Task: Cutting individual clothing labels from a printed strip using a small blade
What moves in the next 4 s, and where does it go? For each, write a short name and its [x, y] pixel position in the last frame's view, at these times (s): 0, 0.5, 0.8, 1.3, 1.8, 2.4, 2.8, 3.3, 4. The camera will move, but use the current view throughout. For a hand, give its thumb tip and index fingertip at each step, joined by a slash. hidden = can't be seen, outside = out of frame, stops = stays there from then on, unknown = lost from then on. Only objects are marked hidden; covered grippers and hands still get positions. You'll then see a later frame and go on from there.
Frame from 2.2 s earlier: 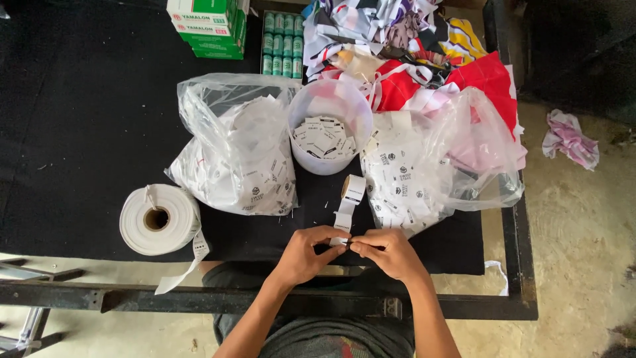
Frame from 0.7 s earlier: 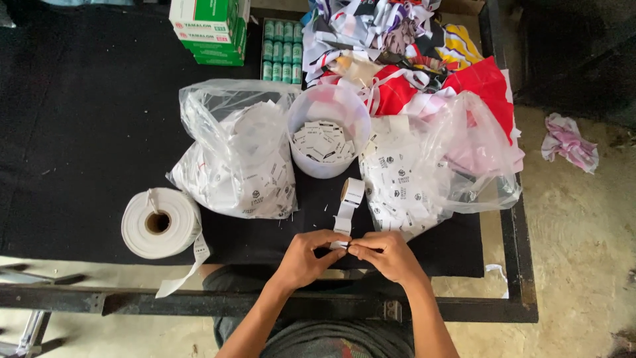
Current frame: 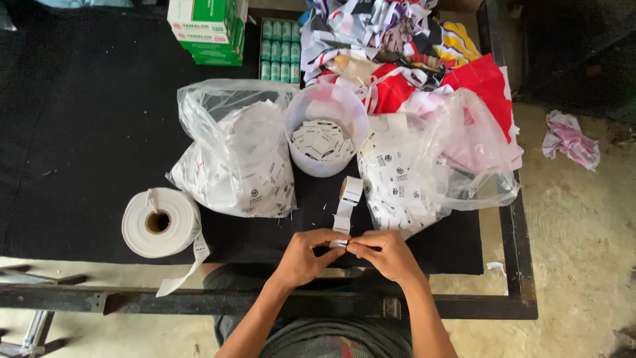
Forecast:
red and green thread snips: [353, 243] [363, 241] [339, 245] [337, 231] [320, 228] [324, 226] [329, 233] [329, 239] [330, 241]
left hand: [347, 249]/[351, 236] [344, 253]/[350, 227] [344, 249]/[352, 237] [341, 239]/[350, 242] [323, 237]/[333, 221] [321, 235]/[332, 227] [325, 241]/[328, 231] [329, 246]/[331, 243] [330, 244]/[333, 243]
right hand: [348, 246]/[342, 242] [357, 249]/[356, 238] [342, 244]/[341, 241] [347, 241]/[356, 237] [345, 239]/[340, 225] stops

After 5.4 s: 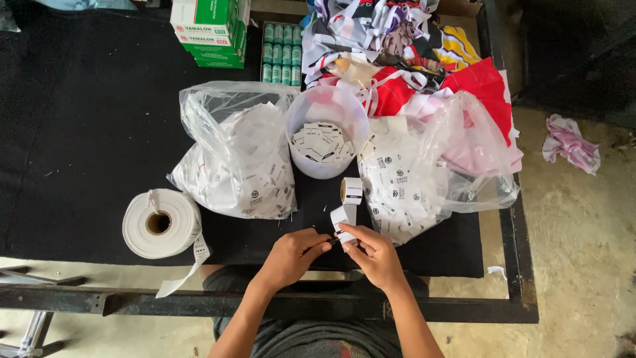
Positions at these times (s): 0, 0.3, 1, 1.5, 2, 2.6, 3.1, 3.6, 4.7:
left hand: [327, 243]/[337, 234] [327, 243]/[337, 236] [327, 242]/[337, 234] [327, 242]/[336, 234] [326, 241]/[335, 235] [328, 242]/[336, 234] [327, 242]/[336, 235] [327, 242]/[336, 234] [344, 240]/[342, 227]
right hand: [343, 243]/[337, 223] [343, 244]/[338, 223] [342, 244]/[337, 222] [342, 245]/[337, 223] [341, 245]/[336, 222] [341, 245]/[336, 222] [341, 245]/[337, 221] [340, 246]/[334, 221] [361, 232]/[369, 208]

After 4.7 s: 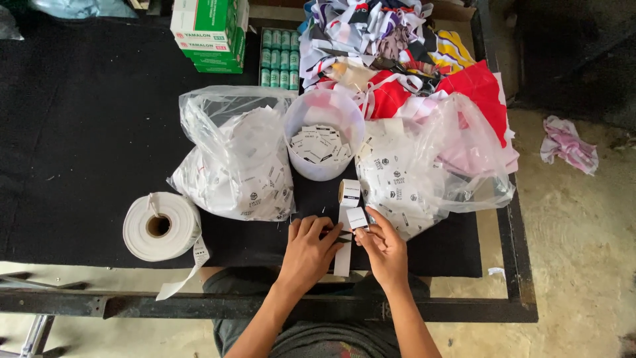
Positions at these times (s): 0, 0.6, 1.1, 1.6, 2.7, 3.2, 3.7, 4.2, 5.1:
red and green thread snips: [341, 237] [327, 243] [327, 243] [327, 243] [325, 243] [332, 248] [376, 260] [369, 269] [374, 245]
cut white clothing label: [357, 218] [322, 212] [356, 218] [329, 114] hidden hidden hidden hidden hidden
left hand: [343, 241]/[341, 227] [326, 219]/[335, 228] [343, 259]/[343, 263] [325, 272]/[329, 266] [316, 257]/[316, 241] [334, 261]/[337, 248] [336, 263]/[337, 263] [340, 254]/[341, 247] [340, 256]/[337, 227]
right hand: [359, 232]/[368, 209] [341, 249]/[345, 213] [353, 222]/[348, 220] [330, 116]/[324, 119] [349, 195]/[343, 181] [337, 242]/[331, 230] [360, 252]/[353, 245] [350, 264]/[341, 252] [353, 238]/[350, 235]

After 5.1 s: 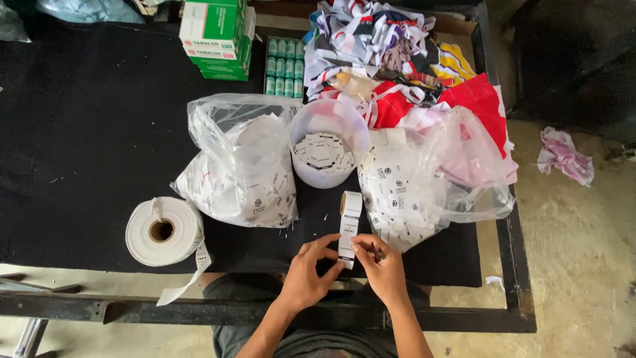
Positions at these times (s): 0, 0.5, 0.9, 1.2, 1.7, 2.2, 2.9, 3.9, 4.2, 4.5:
red and green thread snips: [377, 255] [377, 259] [371, 268] [373, 268] [374, 268] [377, 269] [376, 269] stops
left hand: [343, 265]/[339, 236] [343, 264]/[345, 254] [344, 262]/[346, 249] [344, 260]/[346, 251] [344, 259]/[348, 253] stops
right hand: [355, 246]/[352, 243] [356, 250]/[351, 241] [351, 263]/[347, 255] [350, 264]/[348, 254] [350, 263]/[349, 254] [352, 262]/[350, 255] [352, 261]/[349, 254] [351, 260]/[347, 258] stops

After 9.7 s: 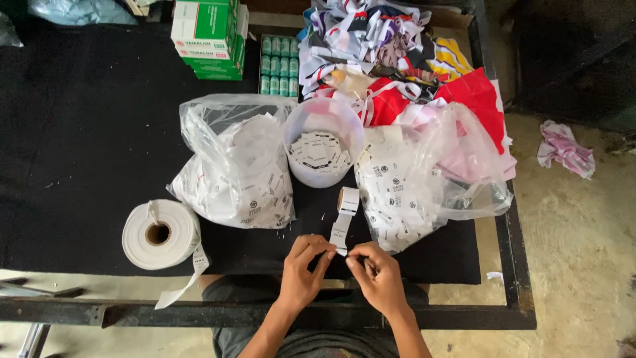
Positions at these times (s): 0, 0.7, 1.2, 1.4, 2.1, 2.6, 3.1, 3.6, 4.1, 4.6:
red and green thread snips: [371, 267] [373, 270] [371, 273] [369, 272] [366, 261] [359, 256] [360, 256] [356, 256] stops
left hand: [332, 253]/[336, 247] [338, 257]/[335, 248] [340, 261]/[340, 256] [342, 258]/[338, 253] [347, 250]/[347, 248] [347, 253]/[349, 245] stops

